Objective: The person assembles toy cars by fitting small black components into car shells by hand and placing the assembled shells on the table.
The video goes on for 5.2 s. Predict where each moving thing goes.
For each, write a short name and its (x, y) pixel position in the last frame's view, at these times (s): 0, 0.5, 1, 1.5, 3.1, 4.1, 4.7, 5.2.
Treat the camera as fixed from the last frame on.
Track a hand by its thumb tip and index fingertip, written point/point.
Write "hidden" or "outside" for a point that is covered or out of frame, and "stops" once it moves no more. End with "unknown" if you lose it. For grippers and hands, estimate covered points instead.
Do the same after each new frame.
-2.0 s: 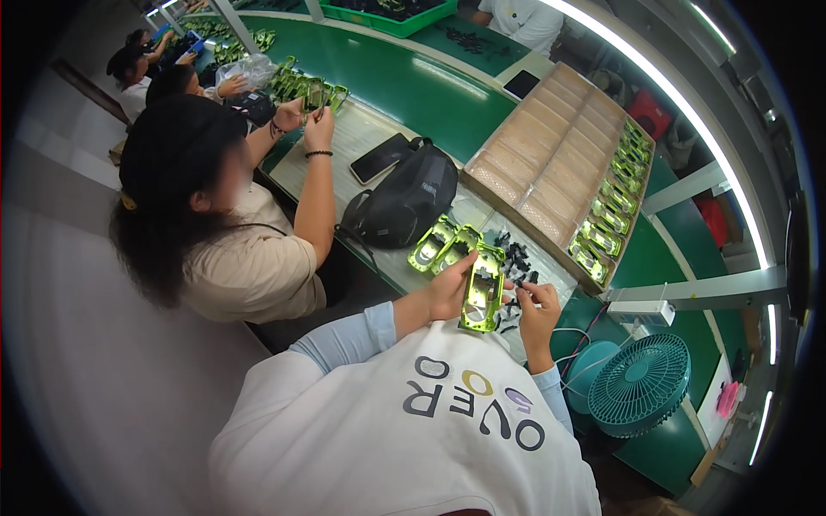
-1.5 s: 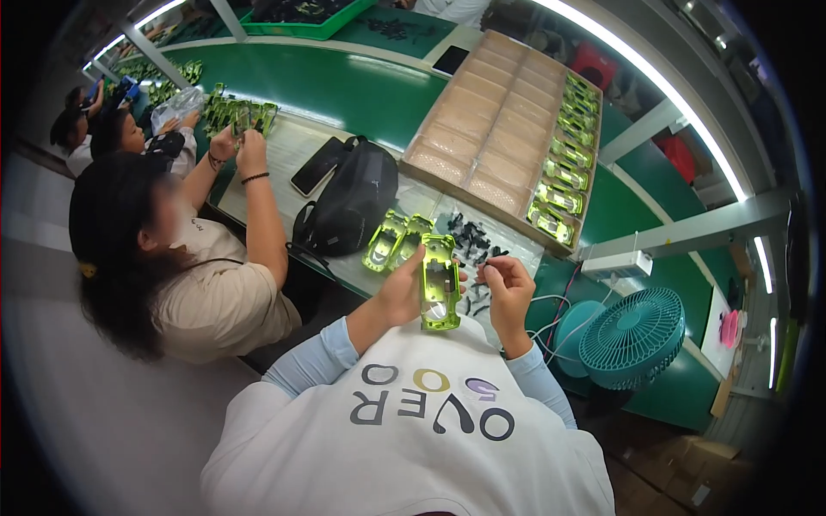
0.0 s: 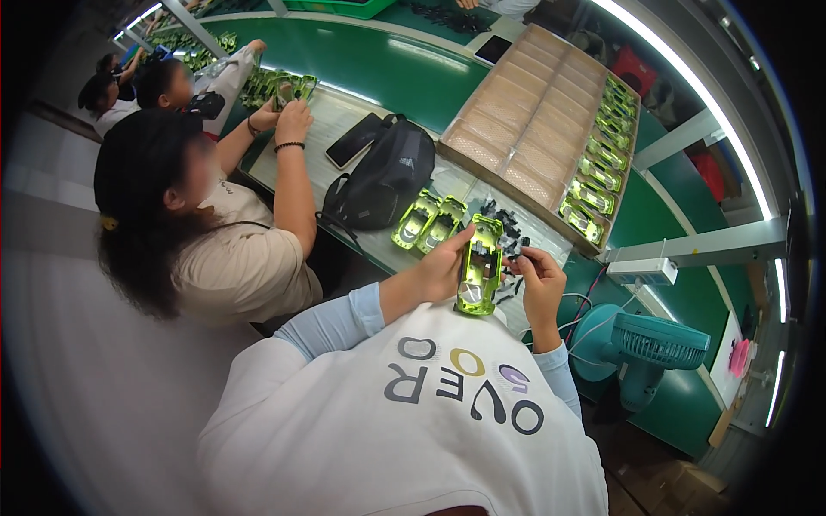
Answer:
green toy car shell: (480, 266) (480, 268) (479, 271) (482, 273) (460, 255) (472, 256) (487, 253) (487, 242)
small black plastic component: (514, 258) (525, 246) (495, 228) (501, 226) hidden hidden hidden hidden
left hand: (470, 223)/(502, 247) (471, 226)/(504, 249) (470, 224)/(506, 246) (471, 227)/(506, 249) (458, 261)/(462, 260) (470, 256)/(469, 254) (476, 269)/(468, 265) (474, 281)/(462, 241)
right hand: (523, 259)/(525, 249) (529, 253)/(530, 249) (502, 236)/(501, 229) (509, 229)/(511, 219) (467, 270)/(470, 276) (472, 263)/(472, 274) (485, 267)/(483, 270) (479, 257)/(482, 261)

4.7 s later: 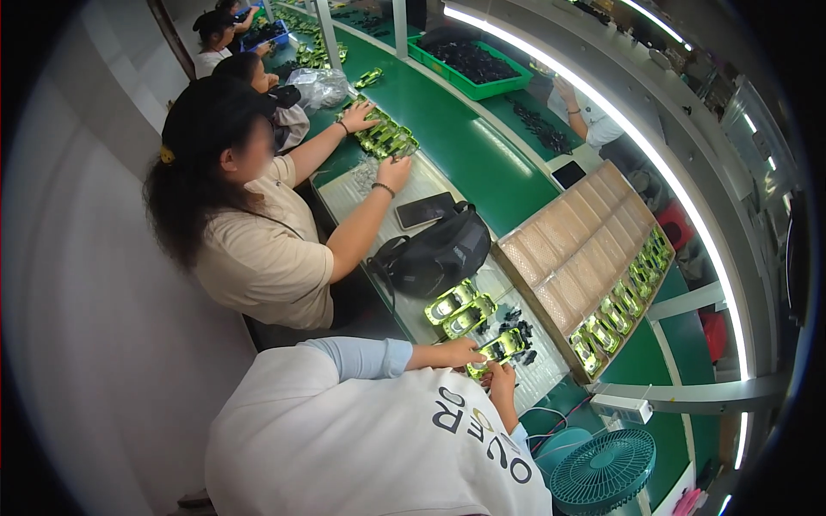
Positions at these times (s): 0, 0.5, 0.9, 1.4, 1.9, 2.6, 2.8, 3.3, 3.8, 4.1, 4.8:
green toy car shell: (497, 351) (502, 342) (488, 321) (470, 307) (457, 294) (484, 270) (467, 268) (496, 349) (491, 356) stops
left hand: (484, 361)/(476, 355) (478, 371)/(481, 333) (471, 350)/(469, 315) (456, 334)/(452, 307) (445, 319)/(441, 294) (485, 296)/(469, 286) (471, 295)/(456, 286) (475, 372)/(483, 339) (470, 379)/(481, 346) stops
right hand: (491, 362)/(488, 364) (490, 352)/(491, 356) (489, 359)/(484, 360) (488, 365)/(484, 365) (489, 371)/(485, 371) (494, 375)/(491, 376) (493, 374)/(490, 374) (496, 360)/(493, 353) (521, 358)/(521, 348) (514, 358)/(512, 349) (507, 361)/(505, 356)

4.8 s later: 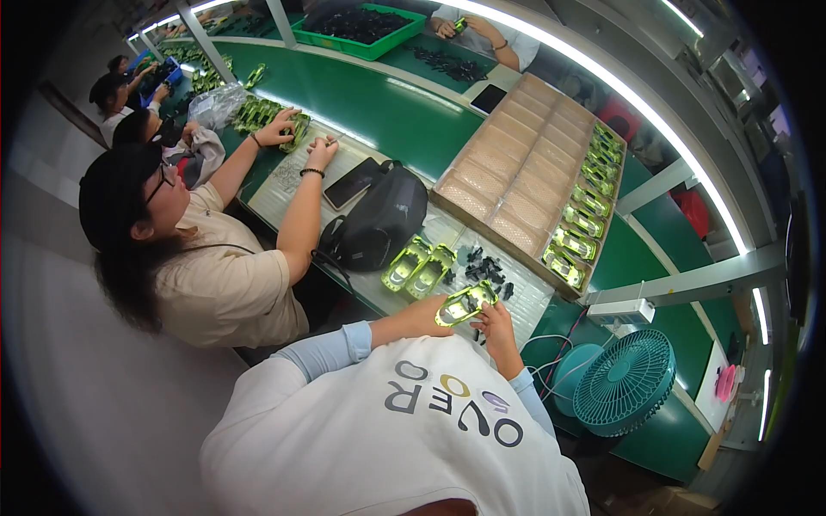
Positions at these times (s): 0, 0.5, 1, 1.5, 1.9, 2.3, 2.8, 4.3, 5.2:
green toy car shell: (466, 304) (466, 305) (466, 304) (475, 308) (477, 309) (476, 310) (478, 307) (380, 188) (367, 193)
left hand: (451, 333)/(453, 303) (451, 334)/(453, 304) (455, 337)/(456, 302) (450, 313)/(451, 308) (444, 309)/(451, 307) (447, 316)/(450, 311) (448, 310)/(450, 303) (381, 215)/(368, 199) (364, 218)/(348, 200)
right hand: (485, 303)/(482, 299) (486, 304)/(482, 300) (488, 305)/(483, 302) (487, 308)/(489, 300) (489, 308)/(490, 302) (489, 310)/(490, 303) (490, 310)/(490, 303) (484, 317)/(479, 312) (503, 300)/(502, 297)

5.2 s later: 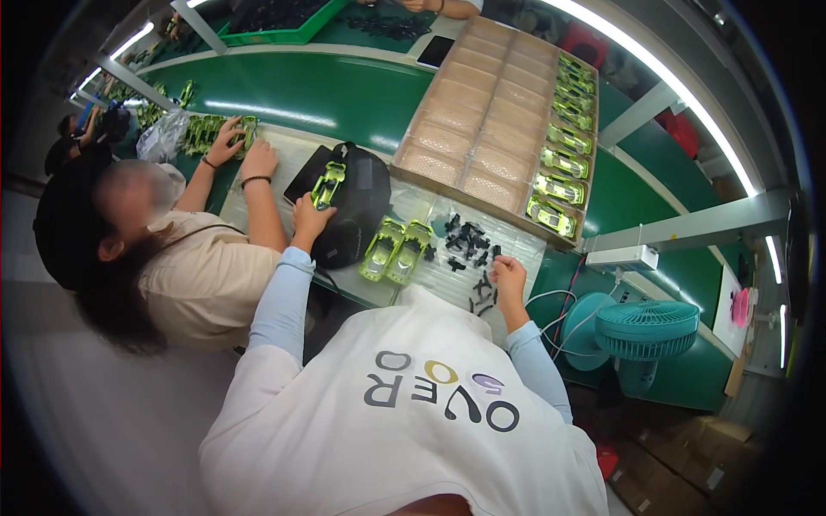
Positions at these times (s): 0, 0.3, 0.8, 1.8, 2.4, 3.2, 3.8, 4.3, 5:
green toy car shell: (552, 217) (552, 217) (556, 219) (438, 257) (415, 282) (425, 279) (417, 283) stops
small black plastic insert: hidden hidden hidden hidden (504, 255) (464, 260) (461, 267) stops
left hand: (333, 208)/(312, 193) (331, 200)/(313, 191) (365, 231)/(357, 223) (448, 282)/(428, 236) (431, 270)/(422, 256) (435, 262)/(447, 259) (430, 267)/(440, 258) (433, 270)/(442, 261) (437, 273)/(443, 262)
right hand: (494, 263)/(493, 259) (531, 233)/(532, 231) (530, 213)/(532, 218) (460, 246)/(450, 249) (502, 259)/(507, 250) (469, 267)/(472, 251) (469, 273)/(468, 260) stops

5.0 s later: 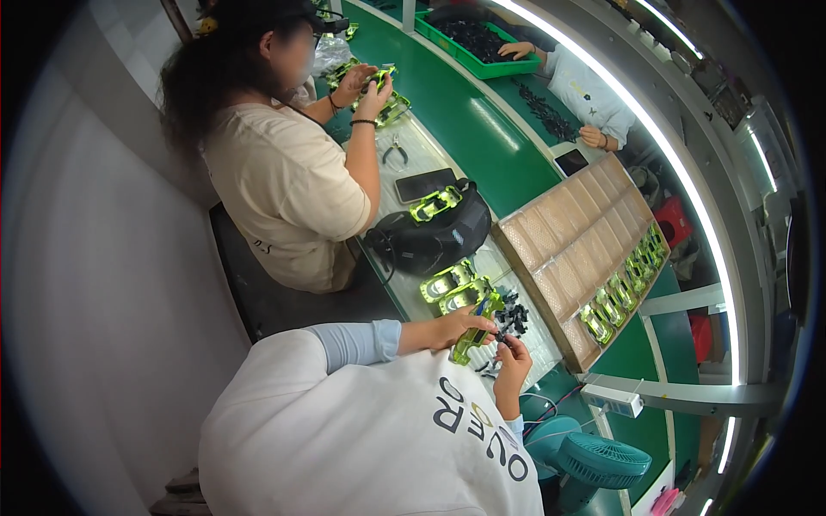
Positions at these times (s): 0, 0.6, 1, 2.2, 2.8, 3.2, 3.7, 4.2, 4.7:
green toy car shell: (472, 328) (474, 326) (472, 327) (474, 323) (477, 321) (478, 326) (476, 322) (471, 320) (506, 329)
small black plastic insert: (501, 337) (502, 338) (500, 339) (501, 334) (504, 335) (485, 340) (516, 339) (533, 352) hidden
left hand: (490, 325)/(493, 321) (489, 323)/(493, 320) (487, 324)/(491, 321) (488, 318)/(494, 315) (486, 295)/(499, 314) (483, 285)/(504, 317) (484, 286)/(506, 314) (475, 293)/(492, 313) (501, 285)/(518, 315)
right hand: (501, 345)/(506, 336) (502, 346)/(505, 336) (500, 347)/(503, 336) (497, 344)/(502, 331) (506, 342)/(512, 335) (482, 348)/(491, 341) (509, 341)/(518, 336) (527, 358)/(530, 358) (523, 334)/(527, 330)

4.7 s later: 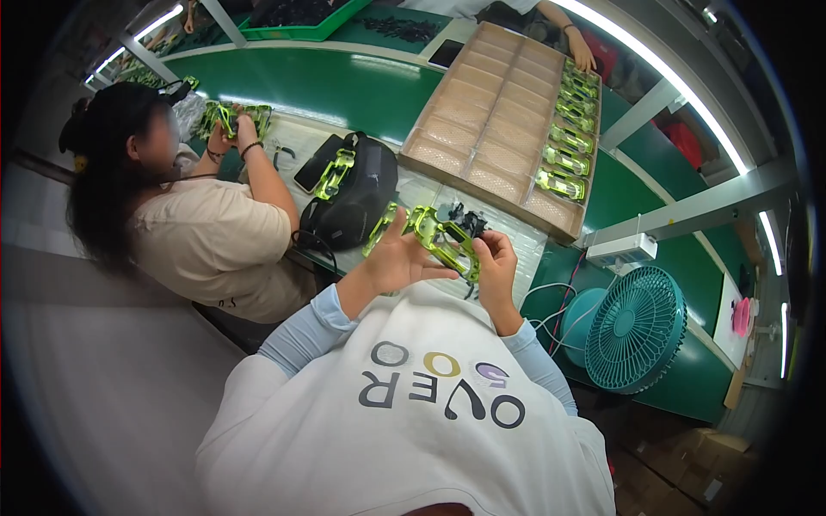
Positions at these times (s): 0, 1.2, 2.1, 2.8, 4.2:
green toy car shell: (452, 248) (439, 268) (445, 272) (448, 274) (367, 247)
small black plastic insert: hidden (440, 256) (446, 256) (449, 260) (362, 238)
left hand: (411, 212)/(454, 227) (423, 221)/(459, 245) (436, 226)/(466, 253) (445, 235)/(467, 264) (336, 213)/(383, 227)
right hand: (476, 241)/(479, 235) (448, 273)/(446, 263) (452, 265)/(448, 247) (453, 267)/(448, 251) (485, 266)/(486, 268)

